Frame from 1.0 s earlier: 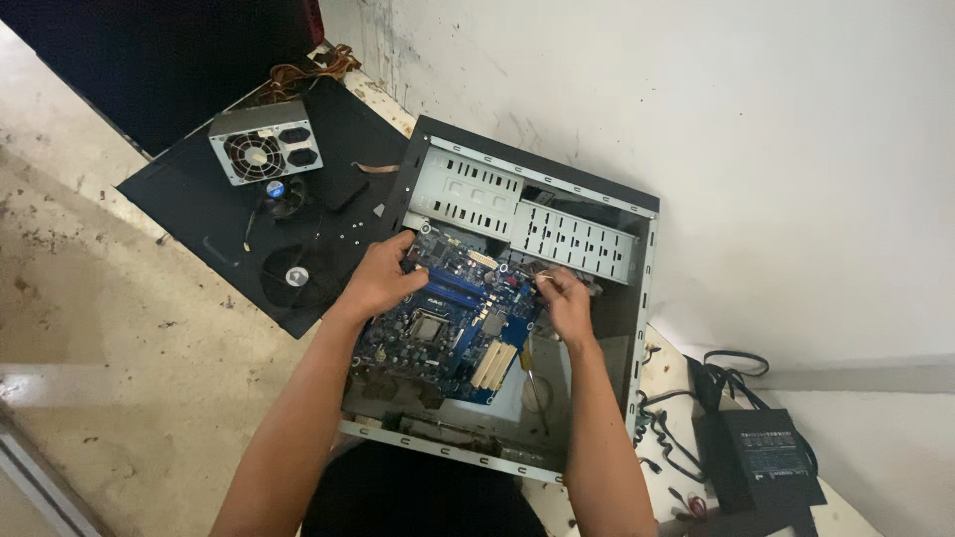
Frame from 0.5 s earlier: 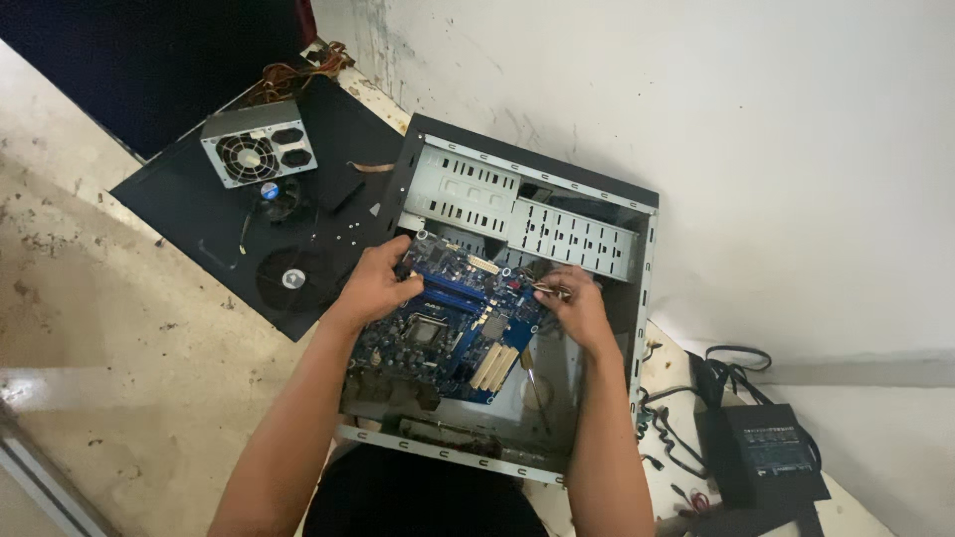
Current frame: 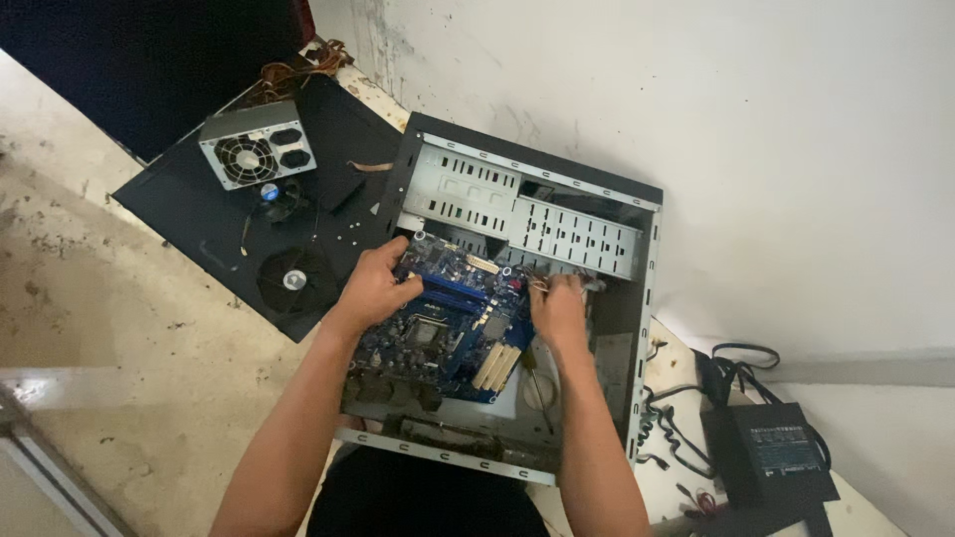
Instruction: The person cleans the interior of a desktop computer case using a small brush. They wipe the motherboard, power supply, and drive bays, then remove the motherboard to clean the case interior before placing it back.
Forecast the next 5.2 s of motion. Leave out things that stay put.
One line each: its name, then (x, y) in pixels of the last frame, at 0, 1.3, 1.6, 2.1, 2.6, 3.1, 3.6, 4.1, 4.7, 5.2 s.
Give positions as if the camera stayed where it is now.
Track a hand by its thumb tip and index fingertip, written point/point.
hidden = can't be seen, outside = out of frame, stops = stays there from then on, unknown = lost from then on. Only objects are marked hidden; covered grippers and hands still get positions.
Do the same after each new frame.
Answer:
left hand: (422, 283)/(403, 243) (422, 280)/(408, 251) (419, 278)/(409, 249) (419, 274)/(403, 238) (417, 275)/(405, 241) (418, 278)/(411, 272) (422, 280)/(417, 261) (427, 278)/(415, 253) (426, 273)/(417, 251) (420, 275)/(410, 258)

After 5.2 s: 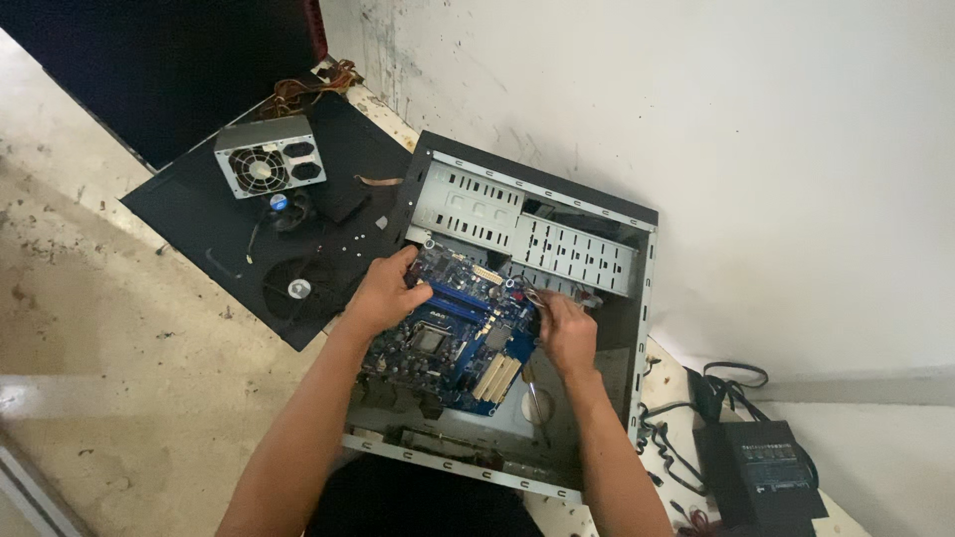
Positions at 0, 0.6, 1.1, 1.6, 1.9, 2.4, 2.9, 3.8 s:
blue motherboard: (448, 328) (448, 328) (449, 332) (449, 330) (451, 328) (456, 329) (459, 326) (483, 339)
bundle of thin connector wires: (536, 298) (536, 298) (539, 300) (532, 298) (535, 298) (567, 291) (580, 295) (581, 313)
left hand: (428, 285)/(418, 269) (429, 288)/(416, 263) (430, 284)/(423, 277) (432, 284)/(418, 255) (433, 285)/(423, 267) (432, 286)/(418, 254) (425, 285)/(412, 249) (426, 286)/(405, 278)
right hand: (542, 304)/(539, 301) (541, 303)/(542, 301) (548, 306)/(547, 308) (544, 307)/(545, 309) (545, 307)/(544, 306) (565, 295)/(565, 292) (582, 299)/(570, 287) (573, 365)/(580, 350)

